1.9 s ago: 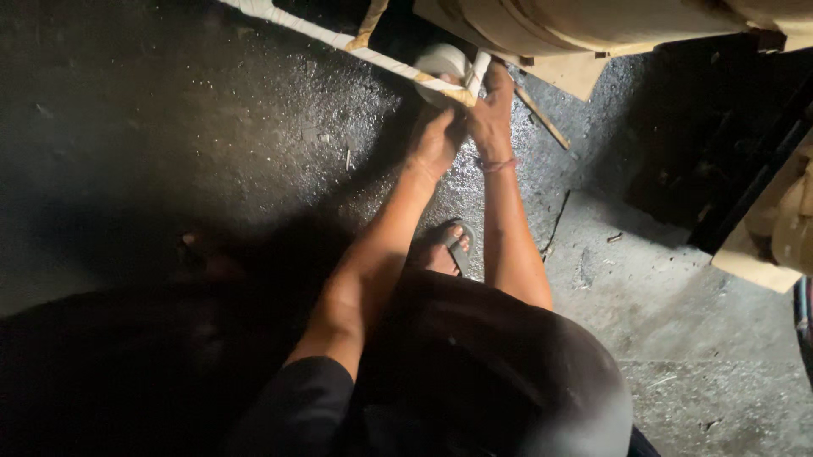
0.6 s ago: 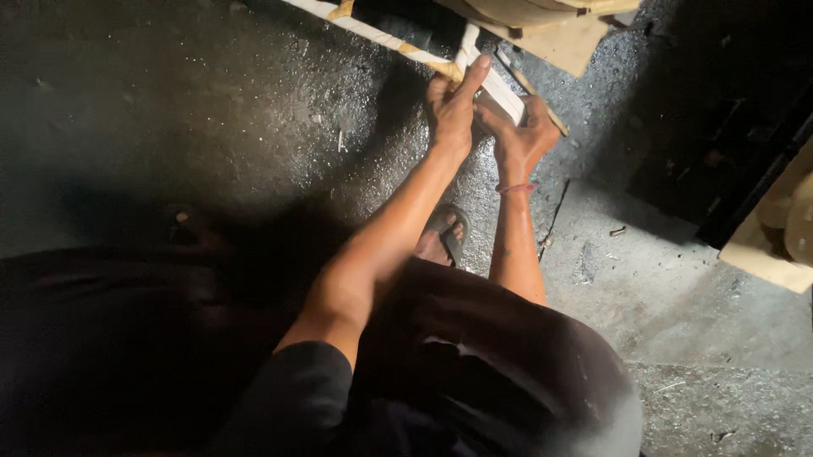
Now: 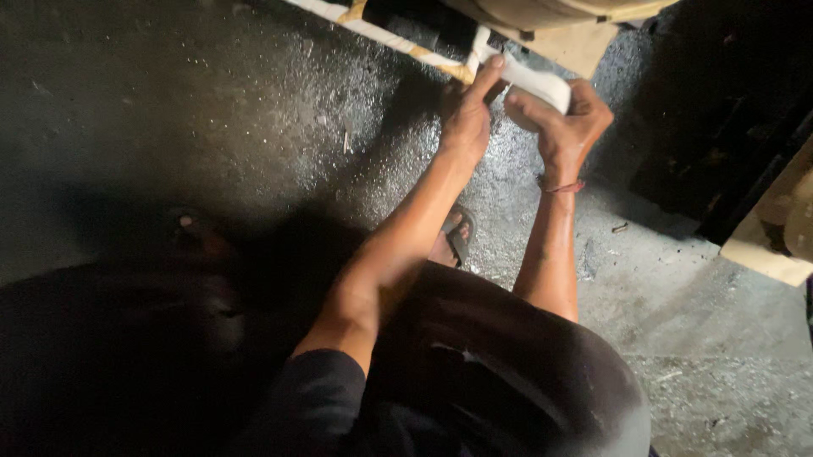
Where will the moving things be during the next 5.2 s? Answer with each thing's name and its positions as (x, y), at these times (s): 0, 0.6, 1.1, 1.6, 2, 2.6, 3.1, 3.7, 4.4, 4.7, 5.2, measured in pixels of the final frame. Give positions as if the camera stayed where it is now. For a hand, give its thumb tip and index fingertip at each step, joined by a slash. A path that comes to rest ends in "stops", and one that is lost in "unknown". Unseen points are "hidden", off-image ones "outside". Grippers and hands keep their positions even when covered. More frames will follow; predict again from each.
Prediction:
roll of white tape: (541, 93) (509, 57) (480, 52) (469, 93) (516, 107) (539, 114) (493, 107) (455, 100) (479, 116) (505, 132) (510, 73)
left hand: (497, 71)/(495, 62) (453, 88)/(459, 75) (464, 82)/(476, 79) (474, 121)/(484, 109) (510, 96)/(512, 82) (486, 121)/(500, 108) (443, 95)/(464, 72) (465, 126)/(476, 112) (476, 84)/(478, 90) (484, 93)/(490, 93) (460, 103)/(476, 107)
right hand: (521, 98)/(545, 84) (471, 69)/(520, 41) (444, 79)/(502, 54) (475, 94)/(487, 75) (498, 101)/(516, 103) (510, 126)/(547, 103) (429, 51)/(478, 16) (455, 96)/(473, 78) (461, 115)/(479, 117) (482, 132)/(506, 126) (476, 81)/(516, 55)

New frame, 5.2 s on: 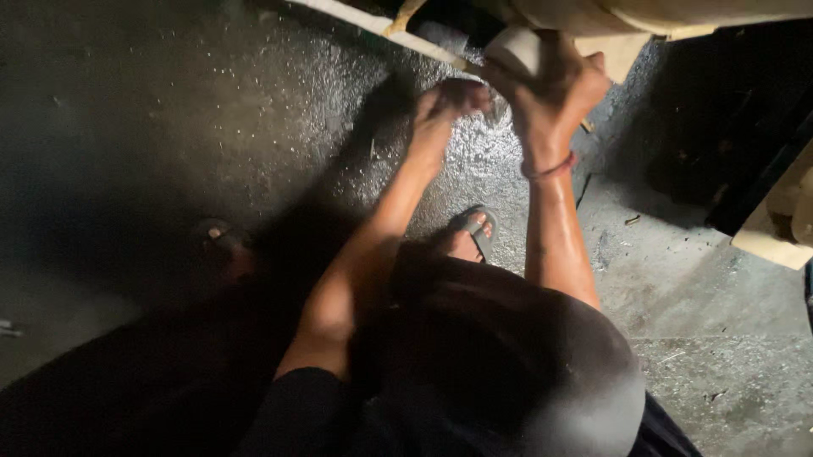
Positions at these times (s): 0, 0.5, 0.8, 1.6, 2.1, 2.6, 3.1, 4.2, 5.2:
roll of white tape: (518, 53) (474, 44) (472, 86) (478, 124) (477, 131) (476, 140) (496, 83) (484, 50) (580, 128)
left hand: (463, 89)/(479, 93) (461, 84)/(460, 64) (469, 120)/(452, 68) (496, 97)/(490, 94) (493, 94)/(494, 103) (489, 118)/(487, 104) (501, 73)/(498, 40) (522, 53)/(474, 12) (498, 113)/(499, 105)
right hand: (483, 62)/(524, 34) (459, 77)/(489, 60) (463, 109)/(497, 76) (471, 119)/(476, 86) (469, 121)/(468, 93) (485, 110)/(466, 106) (510, 111)/(519, 96) (457, 87)/(492, 46) (545, 124)/(578, 116)

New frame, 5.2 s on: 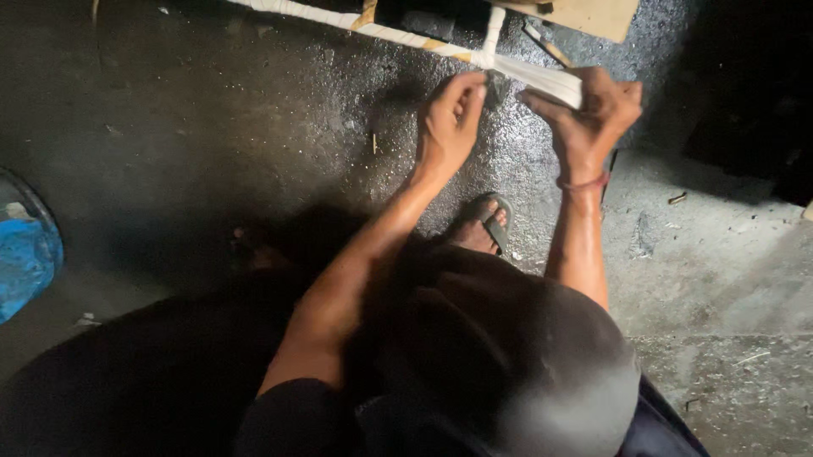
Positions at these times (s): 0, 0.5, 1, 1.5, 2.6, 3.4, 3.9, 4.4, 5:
roll of white tape: (559, 90) (459, 9) (461, 54) (471, 96) (468, 106) (485, 14) (452, 13) (466, 86) (454, 121)
left hand: (479, 90)/(482, 82) (441, 44)/(447, 24) (453, 79)/(459, 58) (429, 89)/(448, 90) (472, 127)/(456, 69) (472, 25)/outside (452, 46)/outside (447, 93)/(457, 84) (475, 80)/(460, 84)
right hand: (520, 92)/(555, 77) (425, 22)/outside (462, 76)/(500, 63) (455, 104)/(480, 68) (473, 75)/(465, 71) (461, 46)/(491, 0) (441, 19)/(478, 5) (440, 112)/(471, 69) (442, 118)/(446, 84)

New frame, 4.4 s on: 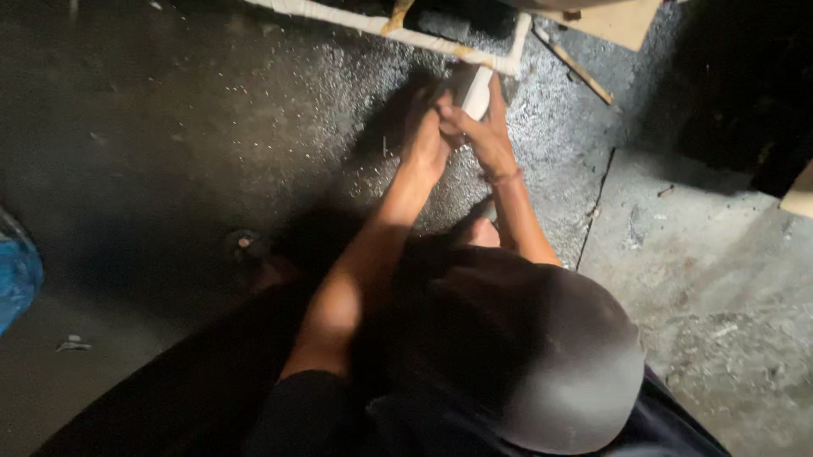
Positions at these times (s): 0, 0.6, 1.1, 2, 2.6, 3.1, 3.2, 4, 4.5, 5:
roll of white tape: (471, 93) (457, 127) (441, 100) (448, 122) (528, 108) (499, 11) (492, 13) (480, 93) (488, 94) (497, 106)
left hand: (446, 98)/(453, 89) (479, 87)/(462, 90) (459, 67)/(447, 67) (459, 90)/(456, 100) (532, 87)/(499, 76) (459, 61)/(461, 61) (462, 67)/(467, 55) (463, 116)/(472, 132) (502, 71)/(500, 75) (500, 91)/(500, 89)
right hand: (447, 118)/(474, 76) (449, 124)/(448, 89) (424, 119)/(440, 76) (422, 123)/(448, 106) (505, 125)/(540, 103) (471, 34)/outside (467, 34)/outside (473, 101)/(480, 76) (482, 85)/(475, 74) (474, 127)/(502, 101)

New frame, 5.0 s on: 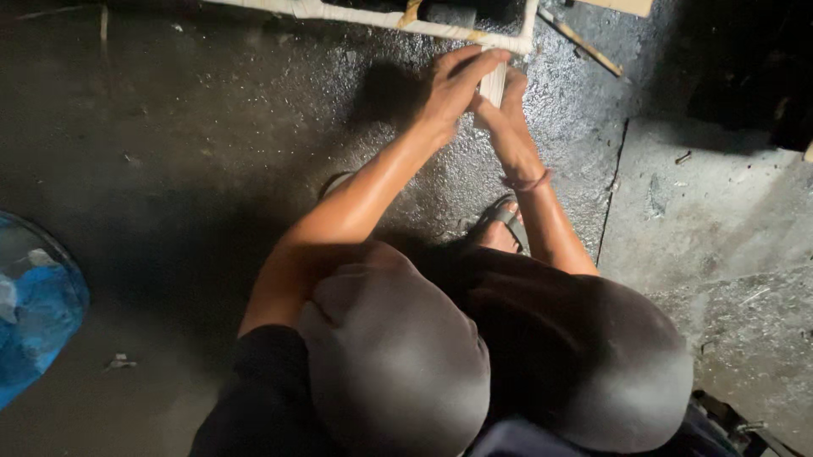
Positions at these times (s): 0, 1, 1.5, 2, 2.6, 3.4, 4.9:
roll of white tape: (492, 81) outside (456, 13) (468, 88) (469, 81) (473, 2) (434, 74)
left hand: (494, 65)/(494, 62) (450, 53)/(460, 37) (436, 52)/(434, 23) (430, 103)/(429, 95) (478, 72)/(489, 60) (433, 58)/(453, 45) (414, 96)/(427, 98)
right hand: (470, 106)/(497, 75) (448, 10)/outside (458, 79)/(510, 53) (444, 92)/(455, 62) (444, 88)/(469, 58) (454, 23)/outside (418, 86)/(426, 42)

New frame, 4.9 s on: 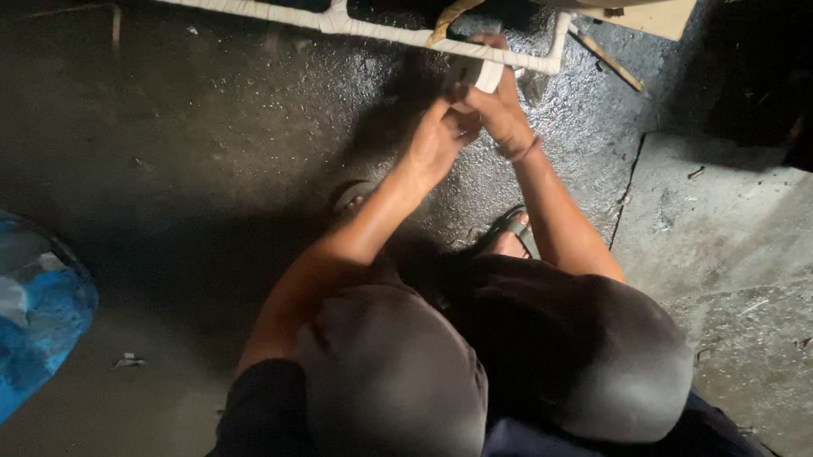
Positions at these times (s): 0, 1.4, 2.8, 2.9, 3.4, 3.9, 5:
roll of white tape: (474, 79) (506, 67) (462, 6) (460, 37) (498, 41) (500, 46) outside
left hand: (445, 98)/(458, 100) (527, 91)/(514, 60) (460, 48)/(476, 24) (459, 52)/(475, 49) (464, 47)/(461, 34) (515, 33)/(519, 22) outside
right hand: (456, 90)/(468, 44) (483, 113)/(557, 58) (506, 5)/outside (483, 52)/(511, 38) (477, 52)/(495, 39) (476, 52)/(514, 25) outside

